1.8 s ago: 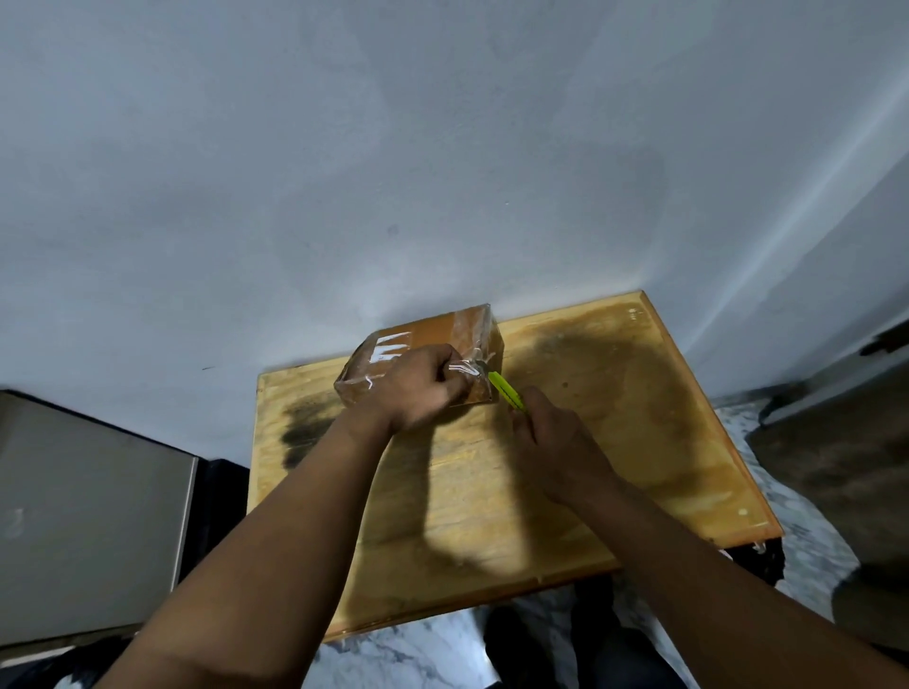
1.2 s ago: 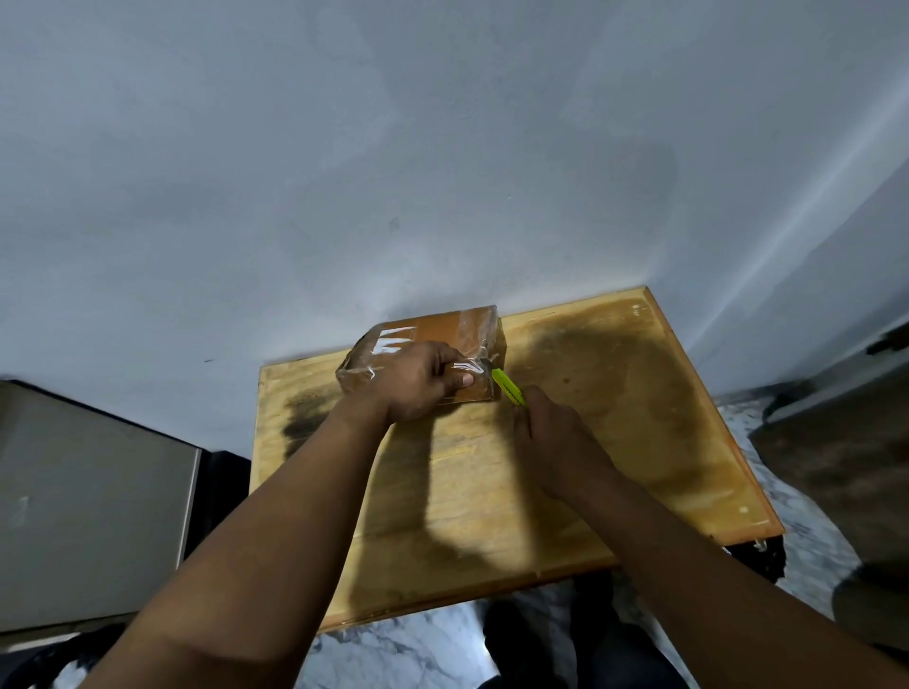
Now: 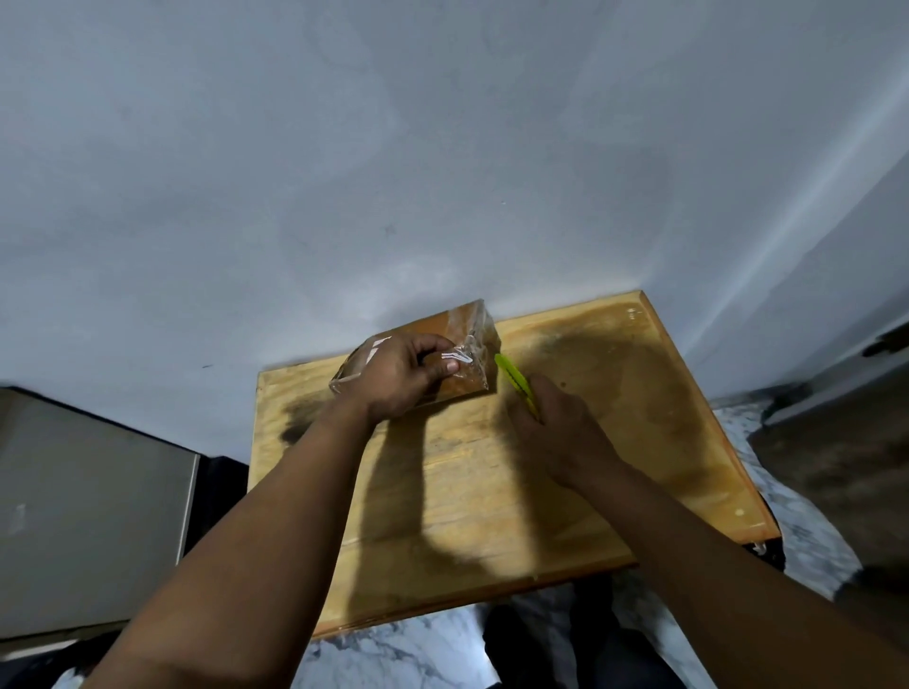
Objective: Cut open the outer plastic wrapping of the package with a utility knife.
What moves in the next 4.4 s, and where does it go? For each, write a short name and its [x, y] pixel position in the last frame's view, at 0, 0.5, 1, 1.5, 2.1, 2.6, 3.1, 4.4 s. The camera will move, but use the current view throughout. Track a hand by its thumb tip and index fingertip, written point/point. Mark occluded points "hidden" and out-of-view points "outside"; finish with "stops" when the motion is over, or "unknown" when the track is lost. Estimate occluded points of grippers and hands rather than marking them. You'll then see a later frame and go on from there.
taped brown cardboard box: [419, 355] [417, 373] [422, 371] [434, 383] [455, 380] [463, 375] [465, 367] [451, 337]
green and yellow utility knife: [520, 385] [487, 337] [498, 337] [512, 344] [505, 333] [536, 320] [549, 313] [519, 370]
left hand: [453, 364]/[457, 364] [458, 395]/[462, 387] [467, 391]/[476, 383] [463, 388]/[474, 350] [452, 398]/[458, 388] [445, 407]/[453, 389] [456, 372]/[475, 371] [460, 330]/[479, 322]
right hand: [509, 394]/[519, 402] [495, 375]/[483, 362] [493, 378]/[490, 357] [494, 382]/[500, 364] [510, 375]/[508, 338] [518, 380]/[525, 346] [526, 363]/[533, 336] [517, 381]/[517, 385]

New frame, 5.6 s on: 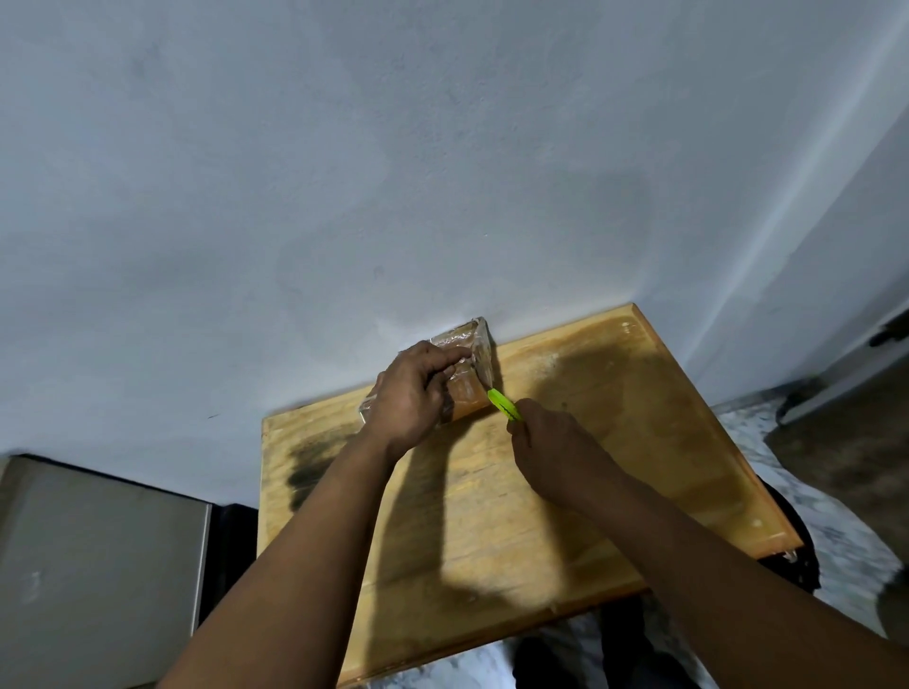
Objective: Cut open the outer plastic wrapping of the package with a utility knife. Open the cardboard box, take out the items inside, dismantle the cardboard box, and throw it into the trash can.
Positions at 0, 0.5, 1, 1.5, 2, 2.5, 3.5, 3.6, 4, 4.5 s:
taped brown cardboard box: [442, 375] [432, 378] [448, 439] [458, 449] [469, 447] [450, 435] [451, 439] [451, 441] [479, 464] [481, 465]
green and yellow utility knife: [507, 408] [532, 422] [538, 446] [555, 491] [552, 485] [568, 501] [619, 434] [617, 429] [597, 426] [591, 407]
left hand: [436, 370]/[468, 354] [446, 374]/[468, 362] [477, 501]/[501, 486] [495, 506]/[463, 464] [420, 447]/[426, 424] [340, 409]/[322, 398] [394, 459]/[337, 406] [390, 454]/[335, 401] [405, 446]/[398, 432] [412, 457]/[396, 437]
right hand: [512, 417]/[513, 426] [527, 435]/[533, 445] [510, 466]/[521, 451] [526, 525]/[541, 505] [538, 522]/[546, 509] [545, 530]/[559, 521] [619, 415]/[609, 414] [618, 410]/[607, 402] [596, 401]/[591, 391] [592, 402]/[587, 410]

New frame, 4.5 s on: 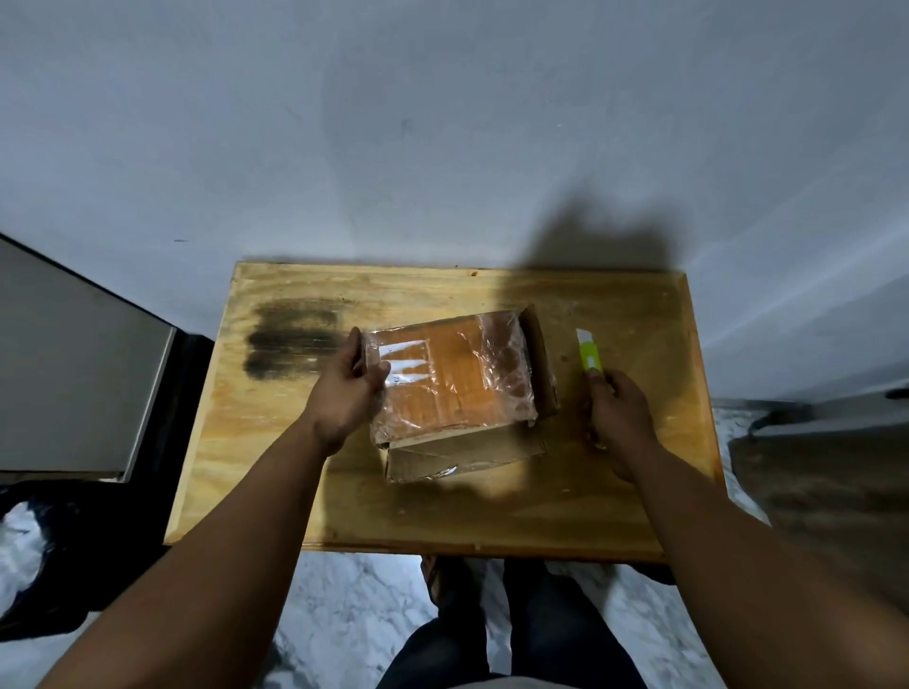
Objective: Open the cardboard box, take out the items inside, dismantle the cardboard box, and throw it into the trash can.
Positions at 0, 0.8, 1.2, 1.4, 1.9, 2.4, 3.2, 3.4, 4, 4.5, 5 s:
taped brown cardboard box: [454, 391] [449, 390] [449, 389] [450, 391] [450, 389] [439, 399] [424, 414] [421, 414] [422, 422] [413, 430] [423, 409]
green and yellow utility knife: [592, 372] [588, 384] [581, 388] [578, 381] [566, 395] [511, 409] stops
left hand: [384, 359]/[373, 332] [377, 358]/[363, 327] [378, 357]/[361, 325] [378, 356]/[356, 322] [356, 371]/[352, 337] [353, 406]/[355, 371] [328, 420]/[336, 378] [317, 423]/[306, 385] [349, 443]/[342, 393] [352, 462]/[341, 399] [347, 495]/[342, 415]
right hand: [596, 368]/[585, 372] [588, 389]/[575, 377] [583, 389]/[580, 368] [587, 376]/[583, 367] [578, 382]/[590, 376] [525, 405]/[532, 377] [521, 431]/[514, 391] [523, 424]/[514, 390] [503, 440]/[506, 405] [479, 378]/[485, 344] [473, 308]/[507, 256]

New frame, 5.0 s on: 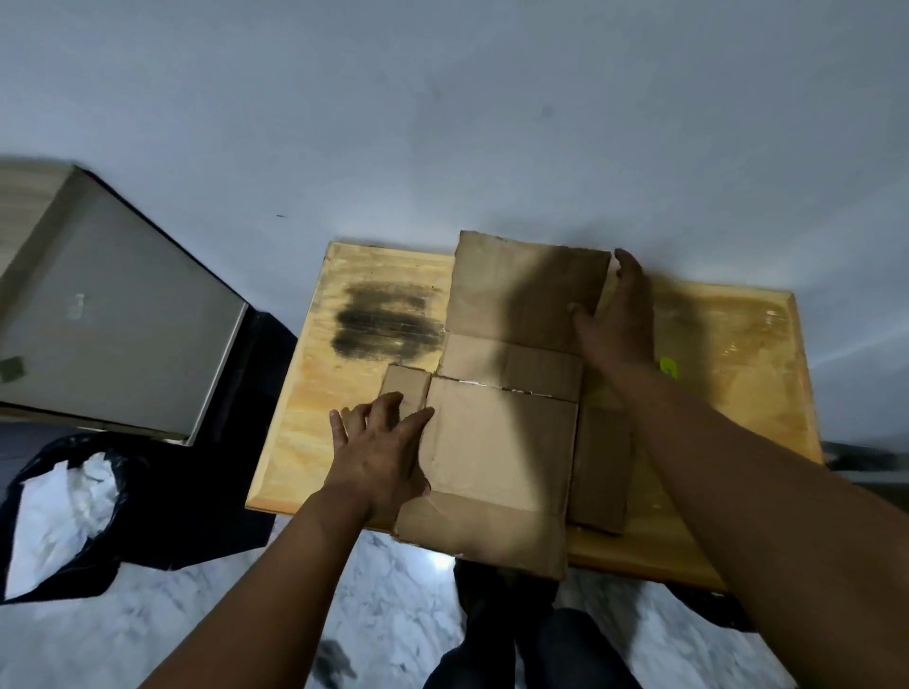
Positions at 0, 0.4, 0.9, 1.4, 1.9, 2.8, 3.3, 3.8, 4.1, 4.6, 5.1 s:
taped brown cardboard box: [511, 405] [506, 409] [506, 399] [496, 427] [497, 426] [494, 407] [494, 386] [497, 385] [496, 387] [493, 371] [495, 370]
left hand: [427, 482]/[427, 401] [446, 472]/[462, 400] [482, 459]/[476, 374] [482, 443]/[471, 366] [469, 436]/[446, 393] [439, 388]/[438, 328] [459, 379]/[450, 298] [465, 369]/[455, 299] [459, 369]/[454, 301] [446, 367]/[459, 321] [462, 364]/[456, 323]
right hand: [573, 307]/[614, 258] [545, 329]/[577, 248] [546, 308]/[568, 255] [559, 373]/[562, 364] [569, 422]/[559, 406] [548, 417]/[533, 388] [522, 399]/[525, 336] [523, 401]/[518, 336] [512, 503]/[500, 425] [525, 434]/[519, 383] [521, 414]/[503, 368]

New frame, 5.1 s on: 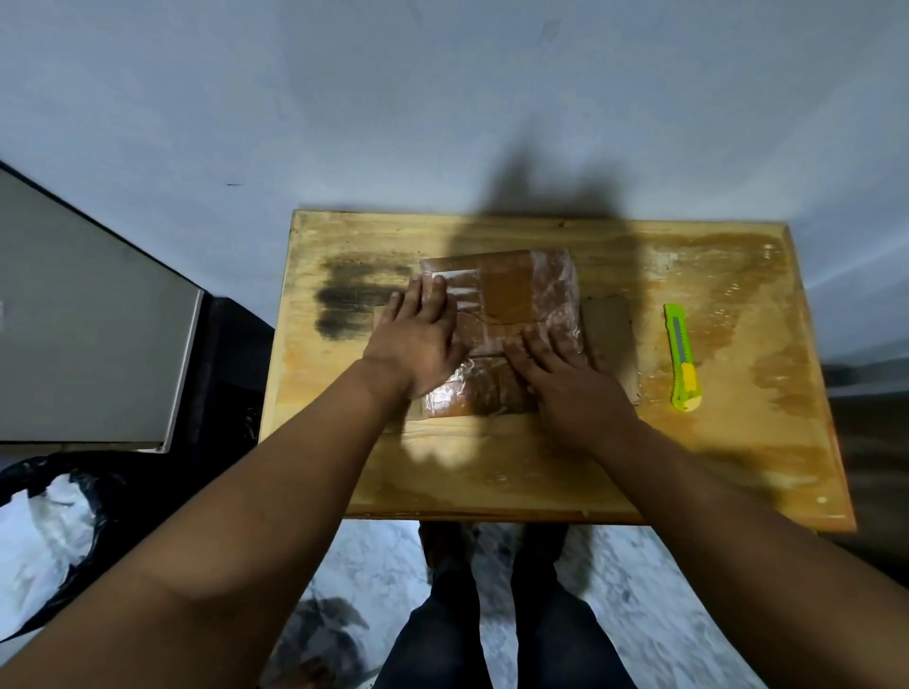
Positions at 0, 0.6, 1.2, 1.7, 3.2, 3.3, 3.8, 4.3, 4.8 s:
taped brown cardboard box: [501, 337] [502, 333] [496, 334] [493, 330] [498, 332] [498, 332] [502, 335] [663, 360] outside
left hand: [465, 334]/[452, 290] [514, 379]/[504, 324] [518, 380]/[503, 323] [514, 384]/[502, 325] [464, 352]/[455, 321] [470, 356]/[427, 325] [474, 353]/[445, 352] [638, 366]/[584, 332] outside
right hand: [534, 380]/[511, 333] [571, 372]/[582, 316] [581, 379]/[597, 322] [528, 387]/[544, 326] [554, 373]/[533, 327] [553, 367]/[551, 324] [554, 369]/[584, 346] [712, 417]/[746, 403] outside

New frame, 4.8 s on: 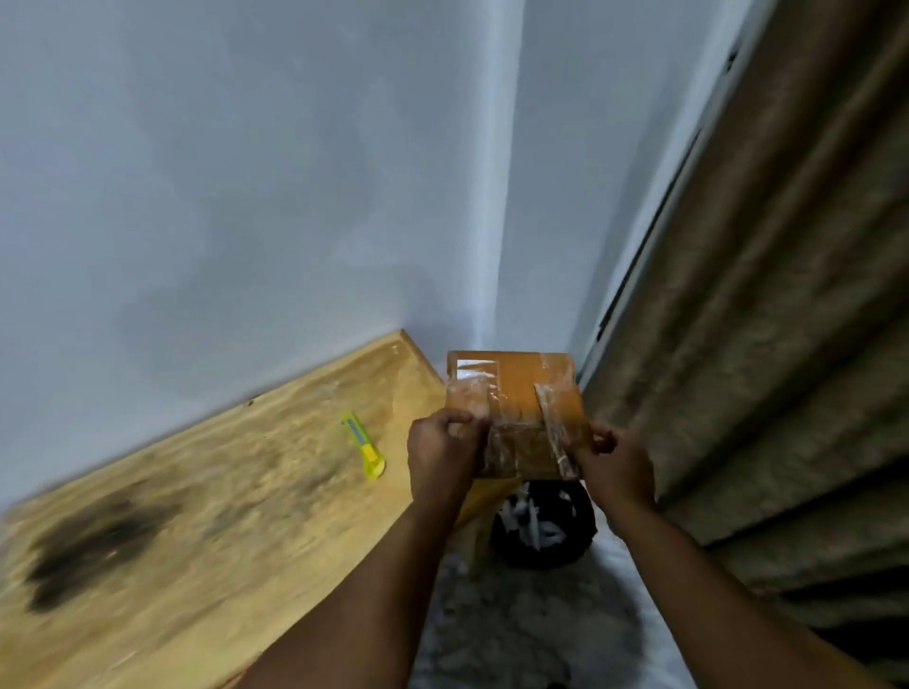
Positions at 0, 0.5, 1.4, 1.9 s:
taped brown cardboard box: [514, 413] [629, 442] [573, 497] [550, 500]
left hand: [488, 414]/[482, 424] [591, 446]/[596, 439] [580, 510]/[553, 497] [544, 526]/[531, 513]
right hand: [566, 425]/[577, 427] [678, 461]/[686, 467] [600, 491]/[599, 503] [565, 484]/[574, 481]

